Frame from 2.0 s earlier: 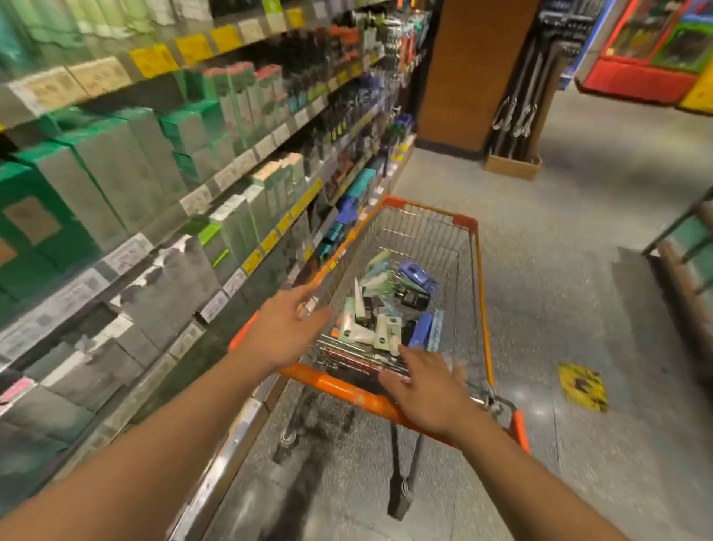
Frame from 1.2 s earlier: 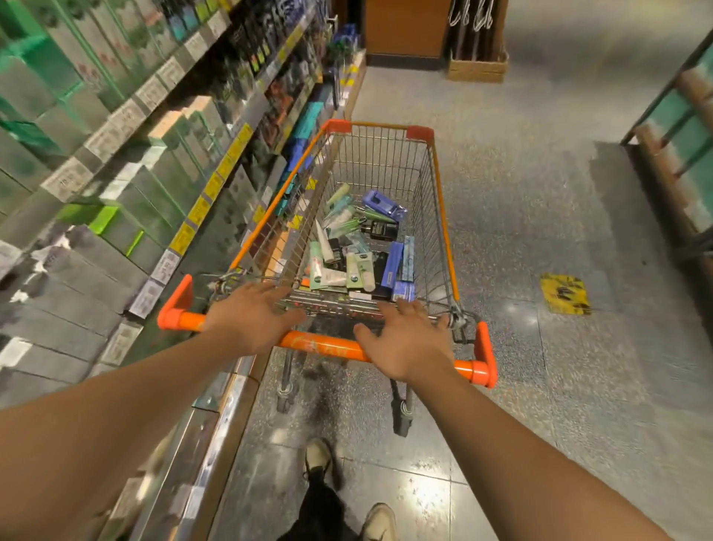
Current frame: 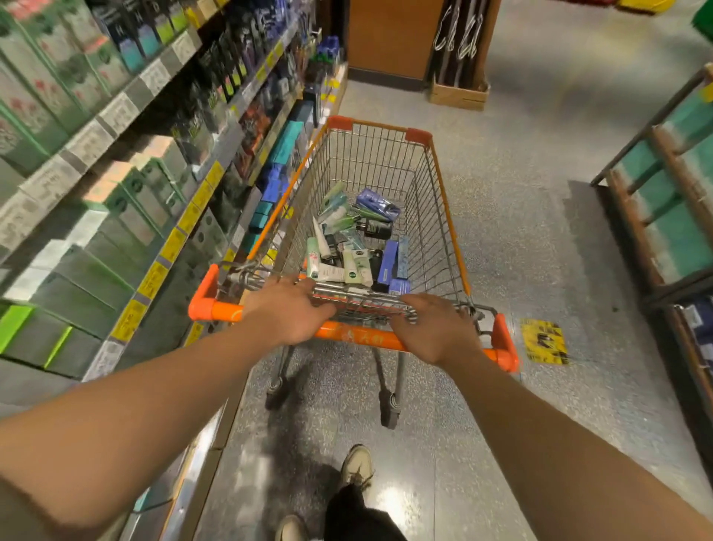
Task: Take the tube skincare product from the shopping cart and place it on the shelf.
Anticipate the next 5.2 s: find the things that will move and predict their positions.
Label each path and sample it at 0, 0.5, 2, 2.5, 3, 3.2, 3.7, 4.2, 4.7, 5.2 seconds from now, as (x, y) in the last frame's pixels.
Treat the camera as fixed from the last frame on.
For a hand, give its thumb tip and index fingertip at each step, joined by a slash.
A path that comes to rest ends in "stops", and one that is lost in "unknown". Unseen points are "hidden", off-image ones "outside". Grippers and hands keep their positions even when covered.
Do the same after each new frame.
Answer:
orange wire shopping cart: (362, 234) (365, 216) stops
green and white tube with silver cap: (340, 223) (340, 223) (340, 223) (340, 223) (340, 223) (340, 223) (338, 224) (353, 221) (345, 181) (287, 106)
left hand: (335, 304)/(313, 277) (344, 271)/(324, 246) (345, 184)/(326, 201) (338, 183)/(337, 183) (331, 208)/(330, 217) (336, 201)/(342, 219) (344, 221)/(348, 232) (343, 226)/(348, 227) (344, 169)/(351, 174) (286, 90)/(299, 94)
right hand: (391, 314)/(405, 291) (394, 278)/(408, 258) (379, 219)/(376, 233) (379, 197)/(380, 200) (351, 209)/(355, 203) (347, 212)/(347, 197) (355, 220)/(350, 207) (353, 219)/(360, 225) (359, 166)/(345, 175) (289, 72)/(275, 92)

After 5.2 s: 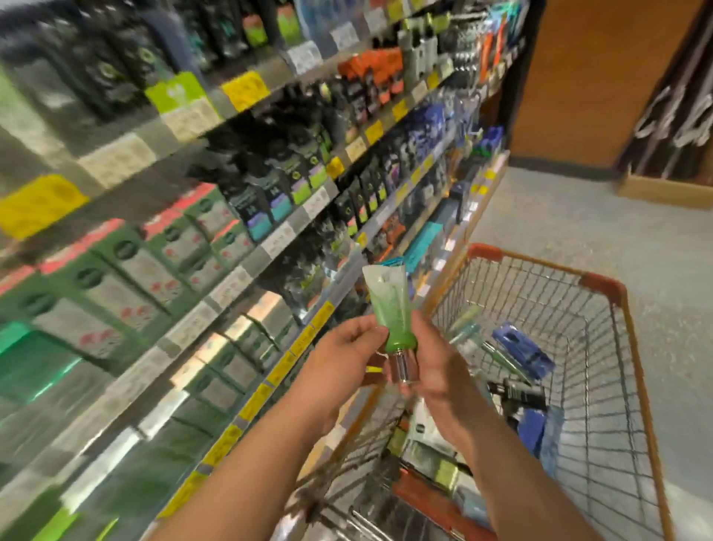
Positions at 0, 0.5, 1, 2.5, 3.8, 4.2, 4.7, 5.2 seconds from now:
green and white tube with silver cap: (392, 318) outside hidden hidden hidden hidden hidden hidden
left hand: (385, 330)/(402, 334) (24, 417)/(41, 398) outside unknown
right hand: (392, 310)/(374, 315) (67, 433)/(13, 403) outside outside unknown

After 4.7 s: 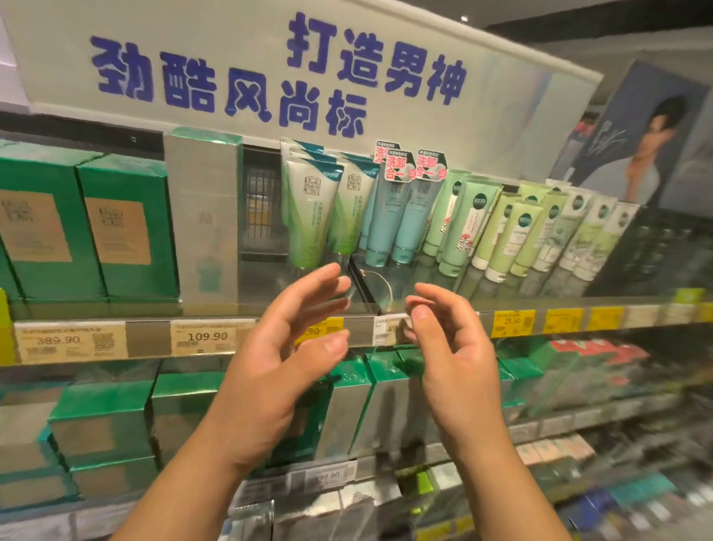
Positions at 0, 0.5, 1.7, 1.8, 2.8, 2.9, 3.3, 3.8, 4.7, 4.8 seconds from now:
left hand: (345, 346)/(339, 278) (602, 481)/(555, 368) outside outside outside outside outside outside outside outside
right hand: (413, 306)/(412, 290) (649, 439)/(621, 384) outside outside outside outside outside outside outside outside

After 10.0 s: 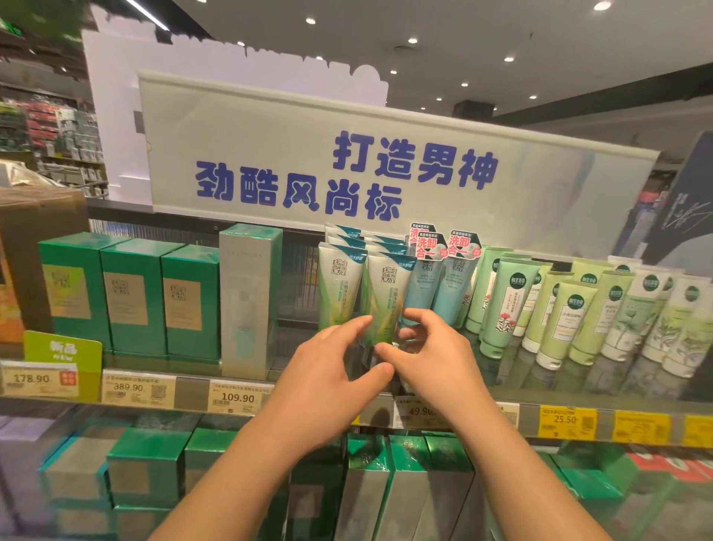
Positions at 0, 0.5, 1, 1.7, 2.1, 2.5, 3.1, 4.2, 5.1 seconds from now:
left hand: (394, 362)/(373, 301) (395, 416)/(391, 331) (429, 514)/(438, 426) outside unknown
right hand: (375, 344)/(398, 308) (430, 365)/(441, 345) (486, 484)/(504, 456) outside unknown

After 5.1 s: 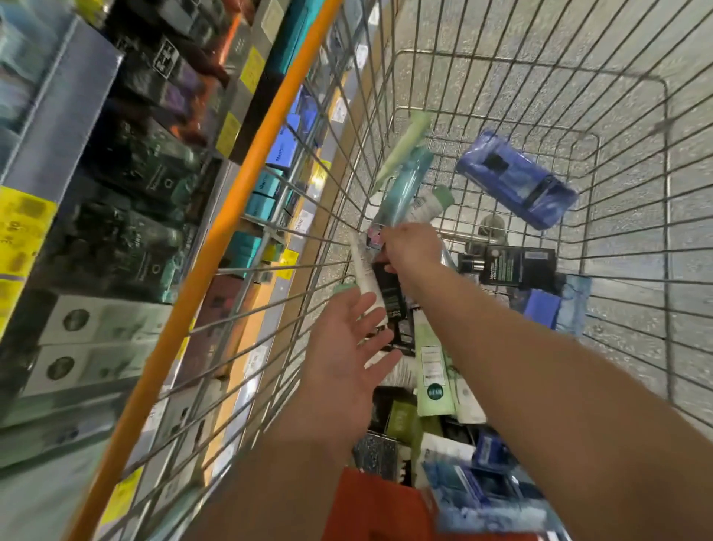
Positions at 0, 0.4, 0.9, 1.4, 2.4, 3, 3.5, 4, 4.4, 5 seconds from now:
teal tube with pink sticker: (401, 192) (413, 219) (453, 368) hidden hidden hidden hidden hidden hidden hidden
left hand: (360, 291)/(382, 295) (381, 298)/(398, 297) (403, 378)/(441, 364) unknown
right hand: (380, 232)/(386, 241) (405, 273)/(401, 283) (509, 351)/(502, 387) unknown

